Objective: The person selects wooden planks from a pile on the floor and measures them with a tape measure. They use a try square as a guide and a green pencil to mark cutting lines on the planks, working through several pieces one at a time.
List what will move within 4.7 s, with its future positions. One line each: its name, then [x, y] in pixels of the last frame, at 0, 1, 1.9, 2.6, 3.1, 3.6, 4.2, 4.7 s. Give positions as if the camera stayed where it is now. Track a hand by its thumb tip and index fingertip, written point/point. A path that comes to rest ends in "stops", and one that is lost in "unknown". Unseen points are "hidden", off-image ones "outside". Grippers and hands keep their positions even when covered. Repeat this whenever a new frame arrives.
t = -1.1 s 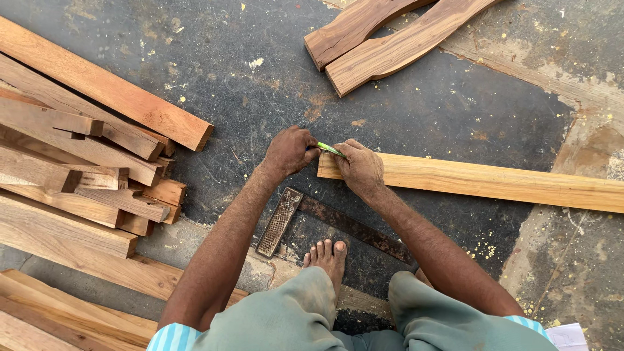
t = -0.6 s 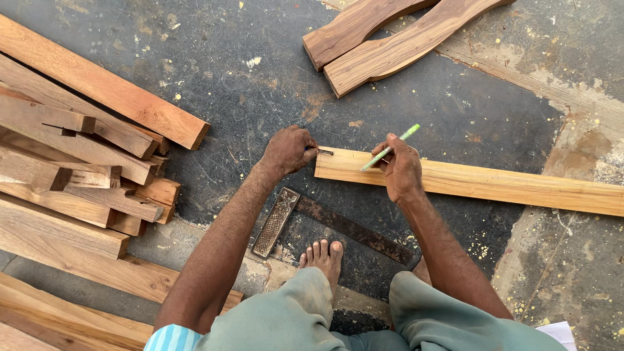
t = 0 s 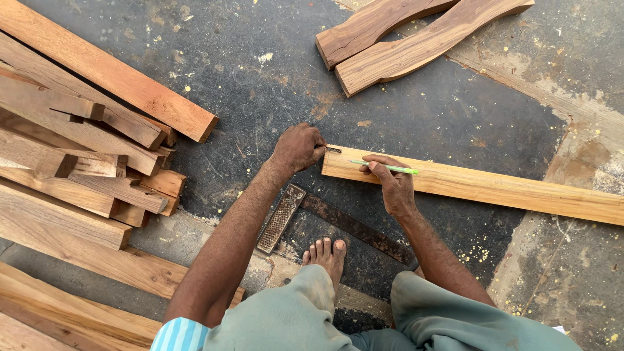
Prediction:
green pencil: [386, 167] [370, 163] [370, 163] [317, 188] [301, 202] [349, 168] [319, 155] [270, 159]
rusty metal try square: [329, 214] [329, 214] [329, 214] [329, 214] [324, 215] [368, 185] [352, 165] [293, 165]
blue tape measure: [329, 149] [329, 150] [328, 150] [241, 184] stops
left hand: [327, 150]/[322, 149] [327, 150]/[322, 149] [328, 149]/[322, 149] [299, 190]/[283, 183] [313, 200]/[312, 215] [363, 178]/[361, 176] [327, 153]/[332, 171] [279, 153]/[282, 171]
right hand: [372, 165]/[366, 160] [351, 161]/[352, 156] [351, 161]/[352, 156] [322, 206]/[322, 199] [339, 231]/[347, 217] [383, 183]/[396, 143] [383, 141]/[390, 118] [337, 161]/[338, 141]

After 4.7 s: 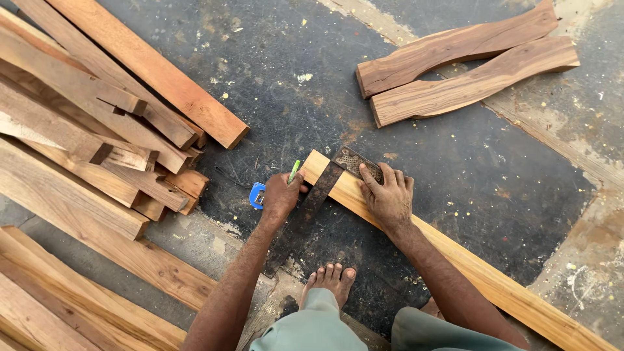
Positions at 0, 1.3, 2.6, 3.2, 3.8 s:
long pale yellow wooden plank: [463, 267] [463, 267] [463, 267] [463, 267] [439, 218]
green pencil: [293, 174] [313, 172] [259, 208] [309, 221] [333, 228]
rusty metal try square: [321, 190] [310, 173] [302, 192] [346, 239] [346, 239]
left hand: [302, 169]/[302, 186] [318, 166]/[318, 156] [274, 205]/[270, 211] [323, 220]/[308, 234] [345, 222]/[349, 220]
right hand: [358, 186]/[362, 167] [365, 187]/[363, 170] [366, 209]/[370, 189] [394, 275]/[409, 251] [401, 234]/[423, 202]

